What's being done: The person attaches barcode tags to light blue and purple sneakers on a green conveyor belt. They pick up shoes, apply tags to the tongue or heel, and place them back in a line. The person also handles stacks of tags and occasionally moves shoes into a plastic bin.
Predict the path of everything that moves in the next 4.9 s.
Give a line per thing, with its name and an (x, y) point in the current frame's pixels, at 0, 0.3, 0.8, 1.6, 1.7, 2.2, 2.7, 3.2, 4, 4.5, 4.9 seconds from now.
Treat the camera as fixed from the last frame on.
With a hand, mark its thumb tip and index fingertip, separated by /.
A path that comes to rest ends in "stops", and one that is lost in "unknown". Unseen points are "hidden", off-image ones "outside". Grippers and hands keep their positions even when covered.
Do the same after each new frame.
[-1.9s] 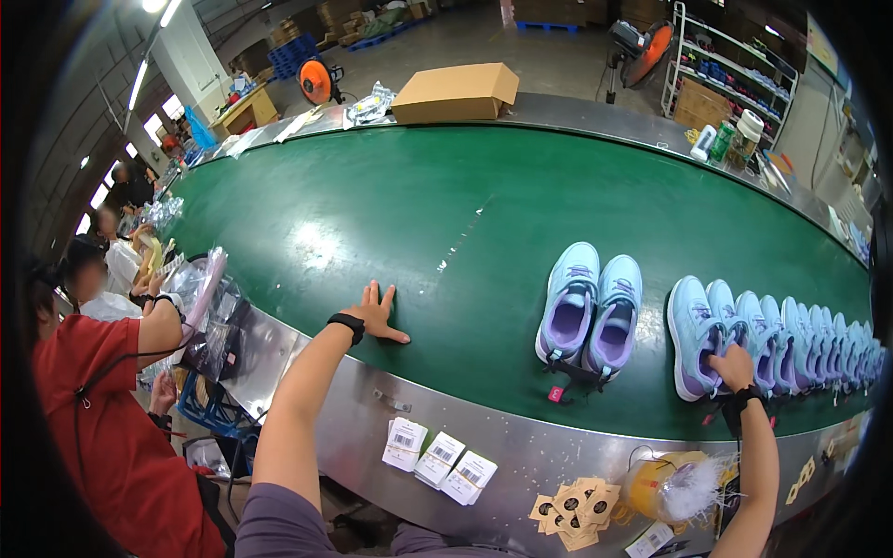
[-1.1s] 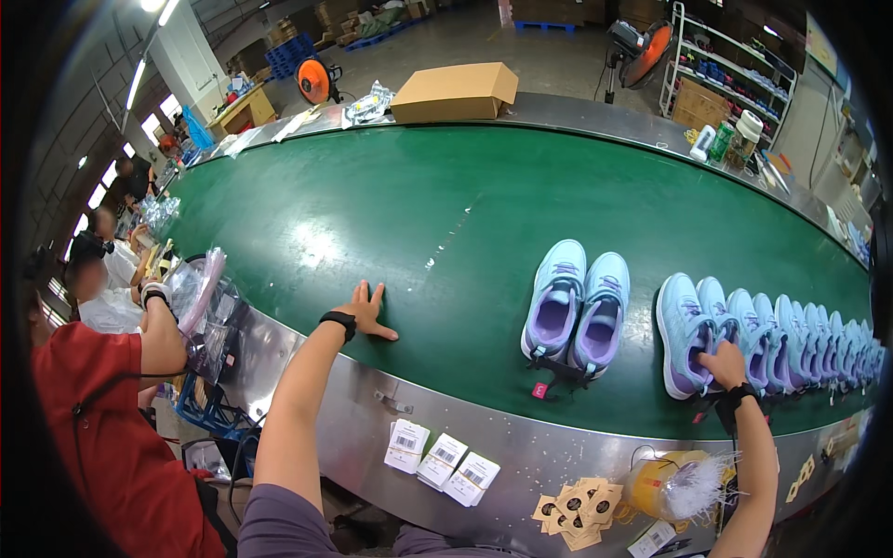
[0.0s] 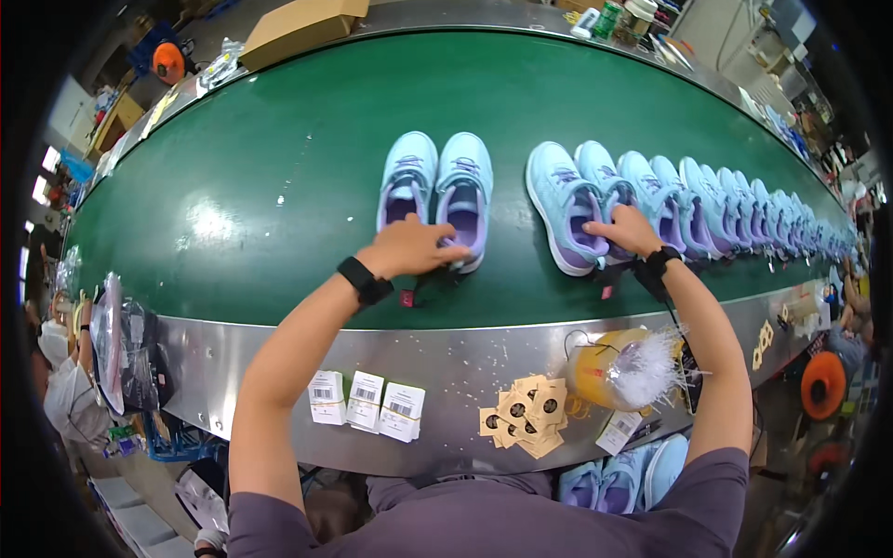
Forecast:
pair of light blue and purple sneakers: (435, 198) (429, 191) (418, 192) (401, 191) (400, 192) (393, 191) (383, 196) (378, 192) (343, 219) (335, 214) (336, 213)
pair of light blue and purple sneakers: (582, 204) (575, 198) (564, 201) (789, 365) (778, 401) (696, 473) (688, 473) (683, 466) (679, 430) (674, 446) (674, 460)
left hand: (458, 245)/(446, 236) (436, 228)/(428, 233) (421, 226)/(411, 234) (391, 214)/(390, 206) (392, 213)/(390, 206) (386, 212)/(381, 215) (378, 215)/(377, 219) (380, 257)/(372, 218) (354, 291)/(346, 259) (350, 287)/(339, 252) (358, 277)/(340, 249)
right hand: (586, 228)/(617, 230) (575, 228)/(604, 229) (566, 232)/(593, 227) (803, 351)/(801, 334) (789, 437)/(793, 442) (711, 503)/(728, 492) (699, 508)/(724, 491) (694, 494)/(720, 488) (672, 506)/(690, 500) (669, 492)/(686, 484) (665, 494)/(693, 475)

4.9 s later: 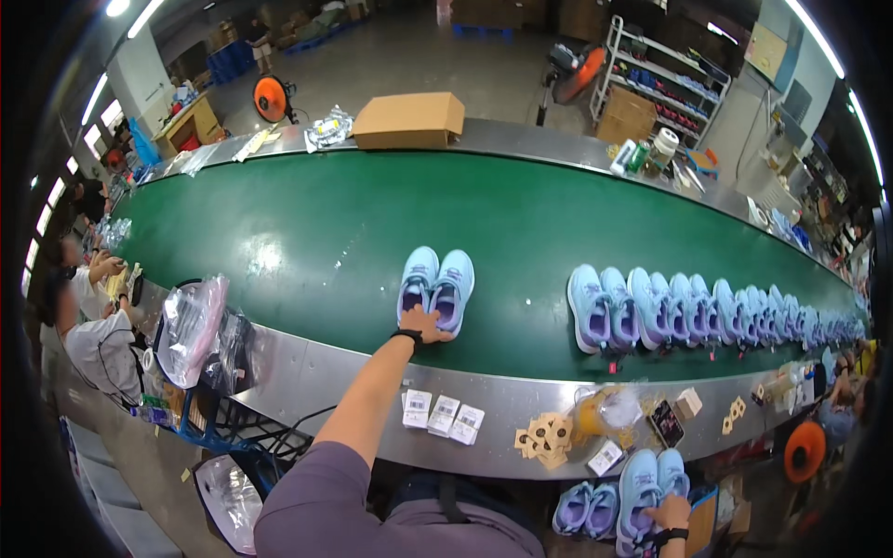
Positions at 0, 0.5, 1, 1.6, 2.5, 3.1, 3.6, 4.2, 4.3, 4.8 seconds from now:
pair of light blue and purple sneakers: (435, 290) (424, 288) (420, 286) (400, 296) (356, 394) stops
left hand: (451, 338)/(436, 316) (428, 329)/(415, 305) (423, 327)/(413, 305) (406, 328)/(394, 315) (367, 418)/(360, 403) (425, 413)/(406, 398) (423, 412)/(403, 395) (417, 411)/(404, 389) (412, 415)/(401, 392) (416, 402)/(418, 391)
right hand: (646, 514)/(669, 502) (635, 536)/(657, 508) (643, 544)/(657, 525) (654, 528)/(664, 503) (516, 475)/(516, 463) (443, 424)/(438, 400) (441, 428)/(444, 391) (523, 464)/(534, 442) (568, 480)/(581, 461) (641, 510)/(665, 500)

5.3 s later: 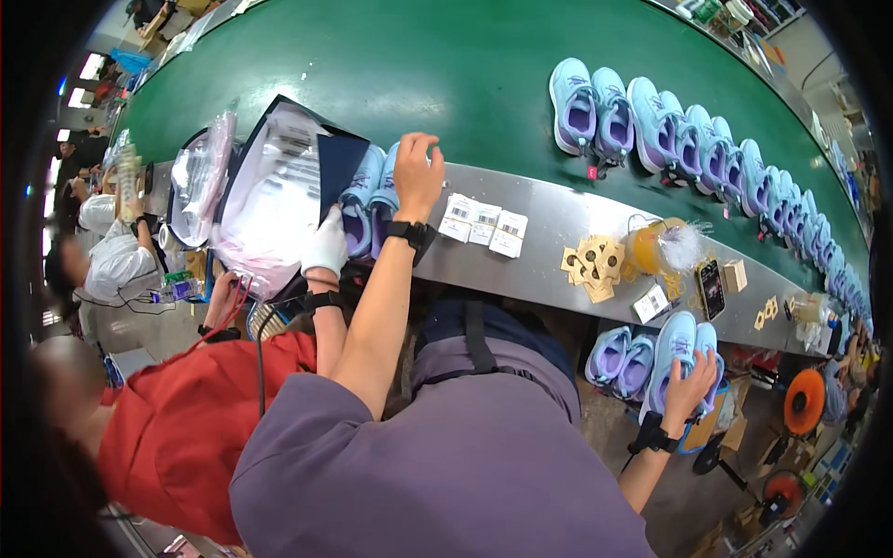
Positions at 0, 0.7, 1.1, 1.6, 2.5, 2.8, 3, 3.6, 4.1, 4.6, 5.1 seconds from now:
left hand: (434, 151)/(433, 141) (480, 123)/(478, 114) outside (535, 147)/(535, 137) (468, 236)/(451, 202) (479, 248)/(465, 210) (487, 251)/(466, 208) (489, 246)/(470, 209) (497, 253)/(472, 215) (504, 257)/(493, 218) (509, 260)/(495, 219)
right hand: (682, 363)/(699, 353) (507, 290)/(503, 272) (537, 311)/(536, 294) (519, 294)/(521, 276) (478, 264)/(475, 207) (480, 259)/(473, 208) (489, 266)/(484, 210) (507, 264)/(506, 208) (514, 267)/(513, 215) (514, 272)/(517, 220) (518, 274)/(521, 223)

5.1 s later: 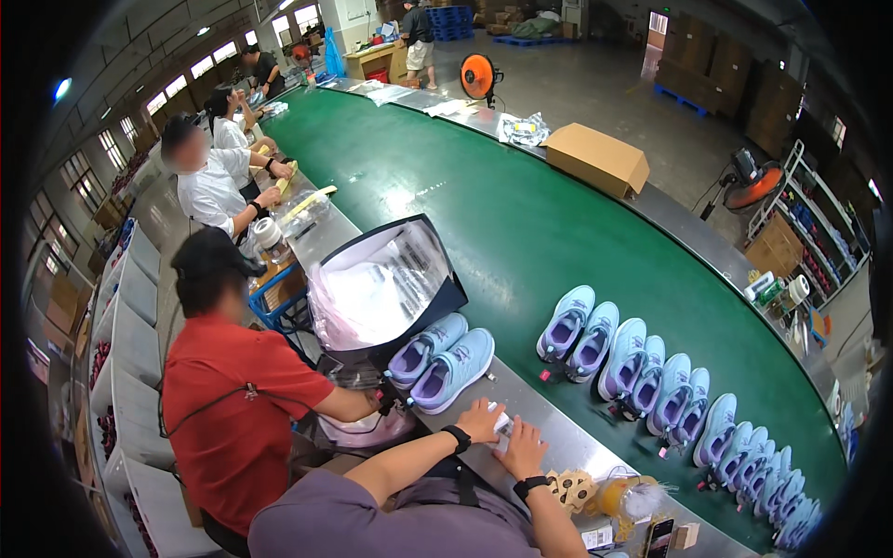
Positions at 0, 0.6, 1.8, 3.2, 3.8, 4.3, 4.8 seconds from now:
pair of light blue and purple sneakers: (579, 331) (579, 331) (579, 331) (565, 305) (550, 307) (554, 311) (544, 300)
pair of light blue and purple sneakers: (632, 364) (632, 364) (632, 364) (646, 329) outside outside outside
left hand: (494, 440)/(502, 408) (498, 445)/(505, 410) (499, 448)/(506, 412) (534, 356)/(539, 334) (522, 331)/(529, 311) (531, 328)/(535, 300) (519, 322)/(525, 295)
right hand: (495, 452)/(519, 419) (498, 457)/(522, 423) (510, 470)/(524, 433) (607, 345)/(618, 347) outside outside unknown

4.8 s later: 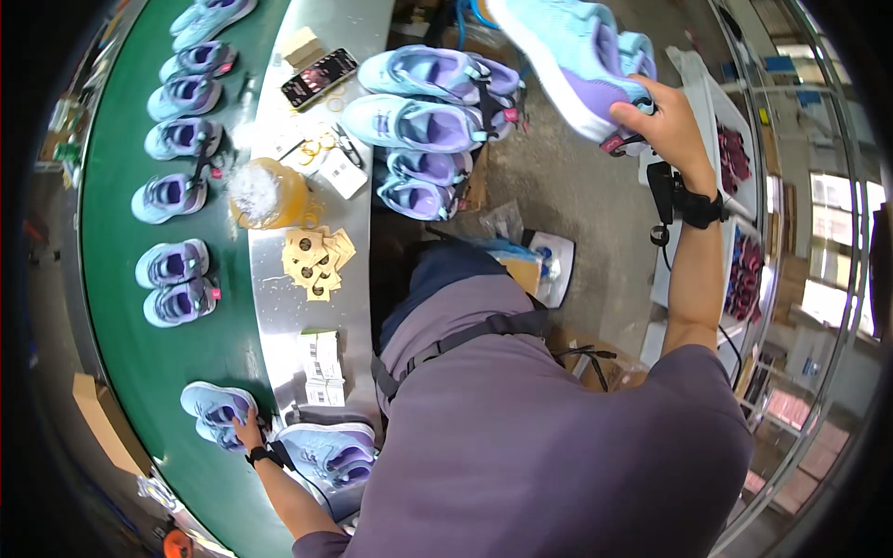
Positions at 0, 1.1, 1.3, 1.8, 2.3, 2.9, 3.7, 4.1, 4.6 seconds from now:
pair of light blue and purple sneakers: (219, 413) (224, 413) (224, 411) (225, 429) (192, 471) (462, 511) (578, 308) (572, 301) (560, 325)
pair of light blue and purple sneakers: (579, 63) (523, 269) (529, 270) (535, 237) outside (143, 334) (437, 438) (450, 425) (444, 416)
left hand: (250, 406)/(232, 414) (257, 408)/(238, 414) (256, 406)/(237, 410) (248, 412)/(239, 421) (224, 465)/(218, 456) (495, 452)/(481, 450) (557, 295)/(558, 276) (551, 286)/(549, 273) (545, 302)/(543, 290)
right hand: (610, 111)/(615, 85) (529, 311)/(527, 303) (542, 318)/(533, 307) (552, 267)/(559, 246) (567, 18)/outside (61, 195)/(91, 231) (427, 474)/(399, 469) (450, 449)/(416, 448) (438, 423)/(412, 413)

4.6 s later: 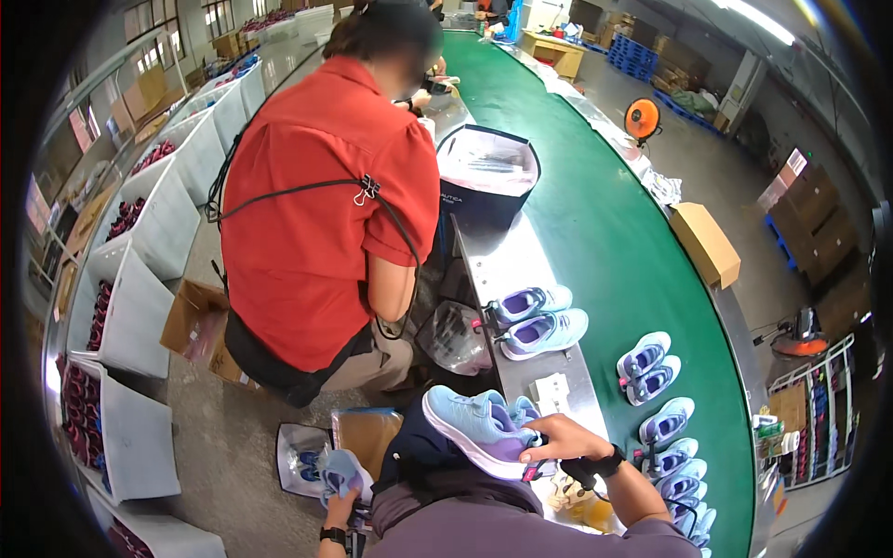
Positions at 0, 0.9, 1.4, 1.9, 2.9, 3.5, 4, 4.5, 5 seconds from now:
pair of light blue and purple sneakers: (342, 476) (335, 494) (339, 480) (331, 481) (79, 361) (243, 440) (327, 479) (359, 469) (370, 467)
pair of light blue and purple sneakers: (484, 428) (486, 428) (498, 428) (538, 382) (592, 348) (576, 361) (595, 376) stops
left hand: (358, 489)/(354, 491) (346, 499)/(342, 500) (344, 481)/(343, 484) (331, 485)/(325, 489) (125, 452)/(89, 436) (259, 507)/(231, 492) (341, 517)/(321, 499) (378, 499)/(361, 491) (385, 496)/(369, 486)
right hand: (522, 461)/(521, 439) (521, 459)/(521, 440) (531, 459)/(529, 440) (558, 411)/(552, 411) (618, 378)/(615, 378) (612, 376)/(599, 382) (603, 375)/(593, 376) (602, 388)/(601, 377) (602, 395)/(608, 373)

